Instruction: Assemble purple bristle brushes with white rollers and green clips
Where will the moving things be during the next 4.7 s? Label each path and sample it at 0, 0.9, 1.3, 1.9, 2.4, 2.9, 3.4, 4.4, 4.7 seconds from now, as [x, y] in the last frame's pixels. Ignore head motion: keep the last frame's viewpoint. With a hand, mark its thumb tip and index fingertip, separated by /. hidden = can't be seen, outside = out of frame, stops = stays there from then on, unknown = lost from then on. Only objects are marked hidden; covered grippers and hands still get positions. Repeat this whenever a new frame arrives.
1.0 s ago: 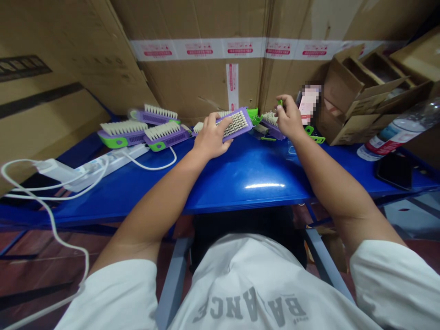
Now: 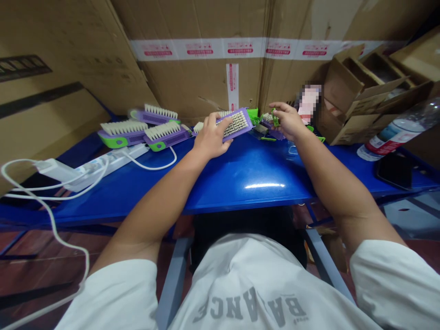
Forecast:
small green clip: [275, 118] [272, 120] [271, 121] [269, 120] [268, 118] [268, 118] [266, 119] stops
right hand: [269, 115]/[267, 108] [269, 121]/[266, 110] [270, 123]/[266, 111] [267, 122]/[266, 110] [266, 120]/[268, 109] [265, 119]/[268, 108] [263, 122]/[266, 110] [262, 125]/[265, 112] [261, 125]/[265, 112]

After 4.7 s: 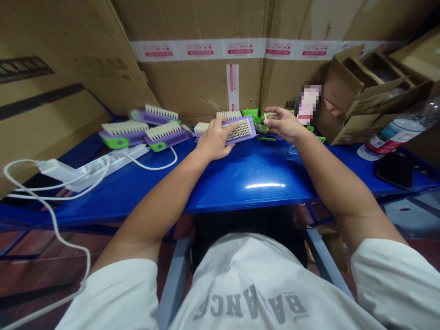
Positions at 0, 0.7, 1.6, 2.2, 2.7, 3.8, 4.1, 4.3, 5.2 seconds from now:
right hand: [261, 125]/[264, 112] [259, 126]/[262, 112] [258, 128]/[260, 114] [258, 128]/[259, 115] stops

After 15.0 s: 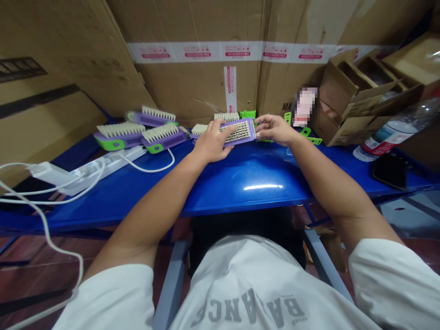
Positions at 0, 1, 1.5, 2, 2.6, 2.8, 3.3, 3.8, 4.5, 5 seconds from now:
purple brush with white bristles: [233, 134] [233, 134] [234, 134] [234, 133] [234, 133] [234, 133] [234, 133] [234, 132] [226, 123] [223, 114]
left hand: [228, 147]/[235, 129] [228, 147]/[235, 130] [230, 148]/[236, 131] [230, 147]/[236, 128] [230, 147]/[236, 128] [229, 147]/[236, 128] [229, 148]/[236, 128] [230, 146]/[236, 127] [232, 137]/[223, 116] [228, 129]/[215, 106]
right hand: [254, 138]/[255, 124] [253, 140]/[254, 126] [251, 142]/[254, 132] [250, 138]/[253, 131] [252, 130]/[257, 127] [257, 123]/[261, 121] [268, 114]/[267, 112] [263, 131]/[256, 125] [255, 140]/[259, 136] [256, 141]/[260, 136]

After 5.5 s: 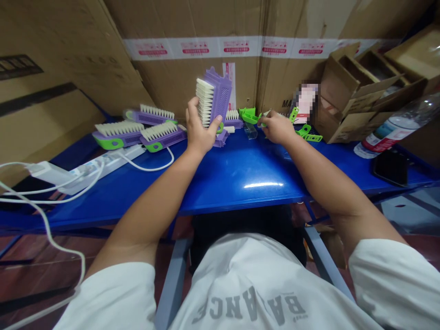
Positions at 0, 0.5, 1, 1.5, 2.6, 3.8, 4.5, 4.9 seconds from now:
purple brush with white bristles: [214, 103] [224, 114] [229, 121] [231, 126] [231, 127] [231, 127] [239, 142] [238, 141]
white roller: [263, 124] [264, 123] [266, 120] [266, 119] [265, 116] [271, 108] [284, 104] [281, 105]
left hand: [218, 119]/[201, 95] [231, 128]/[216, 108] [231, 138]/[226, 115] [229, 142]/[230, 122] [228, 143]/[231, 123] [229, 143]/[231, 122] [235, 155]/[243, 138] [234, 154]/[242, 135]
right hand: [263, 128]/[257, 125] [263, 120]/[259, 115] [263, 113]/[261, 111] [263, 111]/[262, 106] [261, 110]/[258, 106] [261, 108]/[263, 96] [284, 92]/[275, 89] [280, 95]/[275, 92]

